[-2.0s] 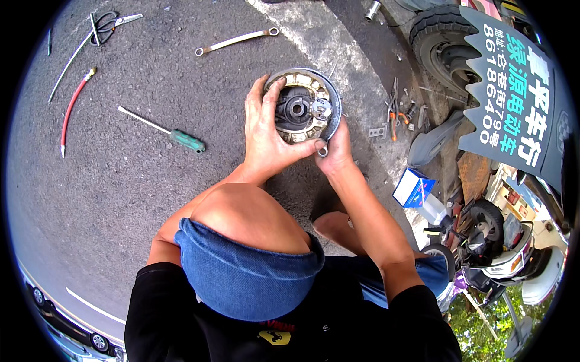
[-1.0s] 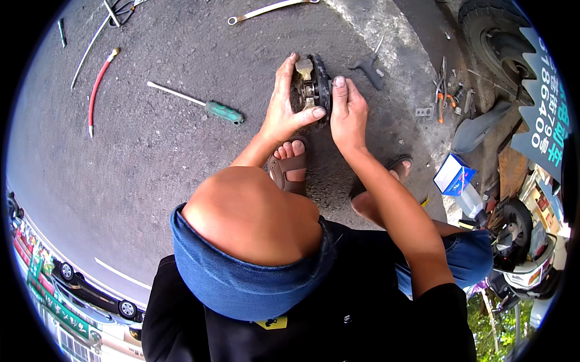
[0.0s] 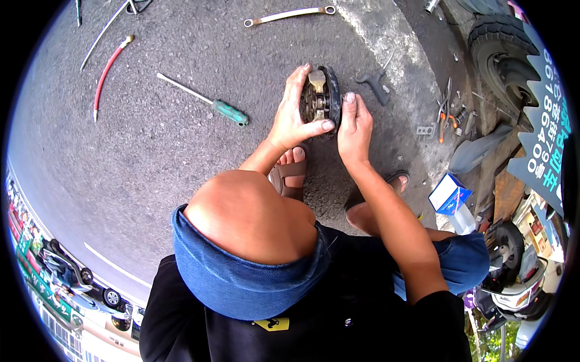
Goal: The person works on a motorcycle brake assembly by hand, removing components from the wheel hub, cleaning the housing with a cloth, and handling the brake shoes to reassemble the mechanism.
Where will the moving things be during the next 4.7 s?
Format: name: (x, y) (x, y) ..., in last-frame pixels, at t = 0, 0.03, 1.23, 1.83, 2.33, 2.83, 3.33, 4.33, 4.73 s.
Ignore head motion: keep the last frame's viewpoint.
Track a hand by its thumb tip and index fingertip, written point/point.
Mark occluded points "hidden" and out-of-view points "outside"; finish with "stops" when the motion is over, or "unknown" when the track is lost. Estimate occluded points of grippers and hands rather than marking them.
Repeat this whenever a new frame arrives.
round drum brake assembly with shoes and lever: (321, 100) (321, 101) (325, 101) (326, 101) (325, 100) (325, 100) (340, 99) (335, 101) (339, 111)

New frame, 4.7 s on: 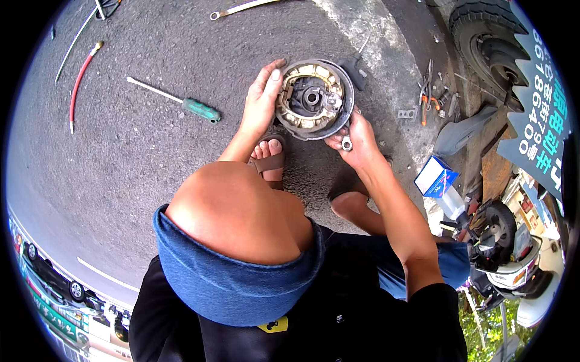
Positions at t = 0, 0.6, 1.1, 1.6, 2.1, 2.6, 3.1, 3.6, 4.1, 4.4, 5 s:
round drum brake assembly with shoes and lever: (314, 99) (318, 109) (313, 109) (316, 109) (314, 103) (309, 94) (289, 92) (283, 94) (301, 92) (295, 85) (401, 102)
left hand: (279, 71)/(284, 63) (267, 83)/(290, 77) (259, 88)/(282, 77) (263, 86)/(286, 79) (262, 82)/(284, 72) (260, 71)/(286, 71) (300, 124)/(264, 59) (294, 130)/(260, 64) (304, 134)/(285, 61) (301, 124)/(274, 52) (401, 62)/(398, 65)
right hand: (345, 104)/(337, 109) (347, 120)/(334, 125) (342, 118)/(331, 127) (345, 114)/(335, 128) (344, 109)/(334, 121) (349, 91)/(339, 108) (320, 78)/(307, 98) (313, 82)/(299, 97) (334, 79)/(323, 97) (336, 74)/(317, 89) (443, 155)/(402, 121)

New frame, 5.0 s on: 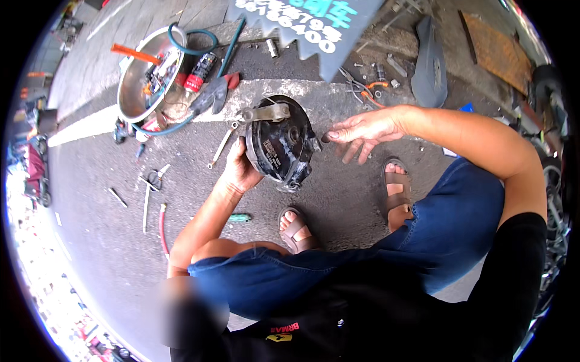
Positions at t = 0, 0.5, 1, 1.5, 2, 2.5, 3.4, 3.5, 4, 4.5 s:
round drum brake assembly with shoes and lever: (280, 141) (367, 110) (383, 65) (362, 36) (358, 28) (349, 33) (351, 32) (350, 33) (350, 29) (339, 17)
left hand: (232, 141)/(267, 125) (369, 116)/(341, 79) (396, 84)/(364, 34) (368, 48)/(326, 41) (346, 43)/(330, 32) (301, 33)/(330, 40) (308, 33)/(331, 37) (308, 34)/(330, 37) (309, 30)/(329, 32) (291, 20)/(315, 23)
right hand: (331, 134)/(329, 138) (397, 109)/(356, 118) (419, 83)/(368, 80) (363, 69)/(375, 41) (359, 59)/(381, 40) (366, 46)/(377, 44) (370, 46)/(379, 44) (370, 46)/(378, 44) (372, 43)/(381, 37) (357, 29)/(367, 26)

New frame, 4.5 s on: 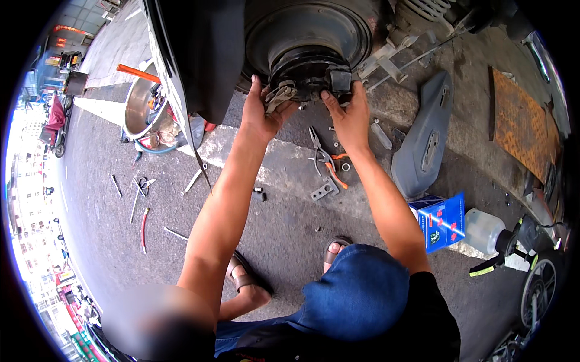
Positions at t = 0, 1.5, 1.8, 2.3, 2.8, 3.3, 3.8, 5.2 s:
round drum brake assembly with shoes and lever: (308, 75) (309, 66) (306, 67) (302, 63) (300, 64) (303, 65) (301, 65) (298, 69)
dark-handled circlip pliers: (317, 148) (317, 148) (317, 148) (317, 148) (317, 148) (317, 148) (317, 148) (306, 114)
left hand: (253, 77)/(284, 79) (277, 69)/(316, 76) (276, 73)/(315, 78) (272, 71)/(307, 70) (269, 68)/(304, 67) (272, 70)/(304, 68) stops
right hand: (324, 93)/(342, 89) (317, 85)/(329, 78) (316, 87)/(332, 80) (306, 89)/(332, 77) (300, 96)/(329, 85) (314, 82)/(339, 78) (313, 82)/(336, 79) (319, 135)/(319, 137)

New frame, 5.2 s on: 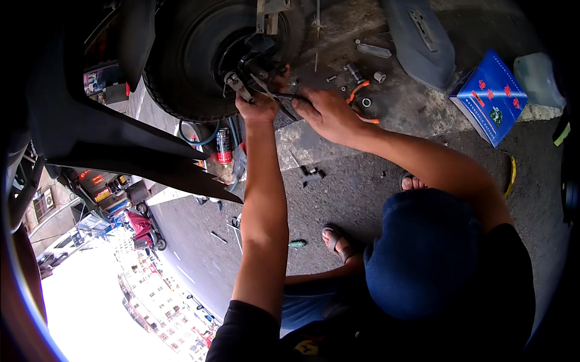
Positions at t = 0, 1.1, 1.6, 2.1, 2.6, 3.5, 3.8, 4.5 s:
round drum brake assembly with shoes and lever: (251, 65) (248, 64) (246, 65) (246, 67) (248, 62) (255, 61) (258, 62) (279, 98)
dark-handled circlip pliers: (271, 95) (265, 93) (273, 94) (314, 85) (327, 82) stops
left hand: (236, 80)/(255, 58) (235, 80)/(250, 58) (233, 79)/(248, 58) (236, 78)/(253, 57) (228, 88)/(251, 75) (234, 89)/(233, 88) (236, 89)/(231, 90) (230, 119)/(239, 111)
right hand: (293, 101)/(299, 101) (279, 94)/(279, 87) (296, 103)/(303, 107) (326, 92)/(331, 86) (267, 49)/(286, 16) (281, 55)/(283, 46) (288, 63)/(286, 58) (306, 104)/(315, 102)

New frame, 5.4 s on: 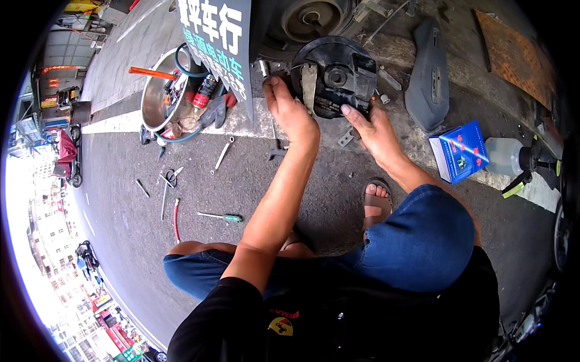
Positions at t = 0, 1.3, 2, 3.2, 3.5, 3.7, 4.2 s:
round drum brake assembly with shoes and lever: (333, 78) (342, 79) (341, 83) (352, 135) (369, 147) (368, 150) (359, 164)
left hand: (273, 78)/(283, 71) (285, 79)/(289, 71) (284, 77)/(290, 70) (343, 142)/(331, 127) (375, 162)/(351, 136) (378, 172)/(347, 147) (358, 139)/(350, 136)
right hand: (344, 108)/(350, 104) (351, 109)/(355, 101) (351, 115)/(355, 108) (359, 157)/(355, 166) (392, 145)/(382, 153) (391, 136)/(383, 148) (368, 151)/(369, 152)

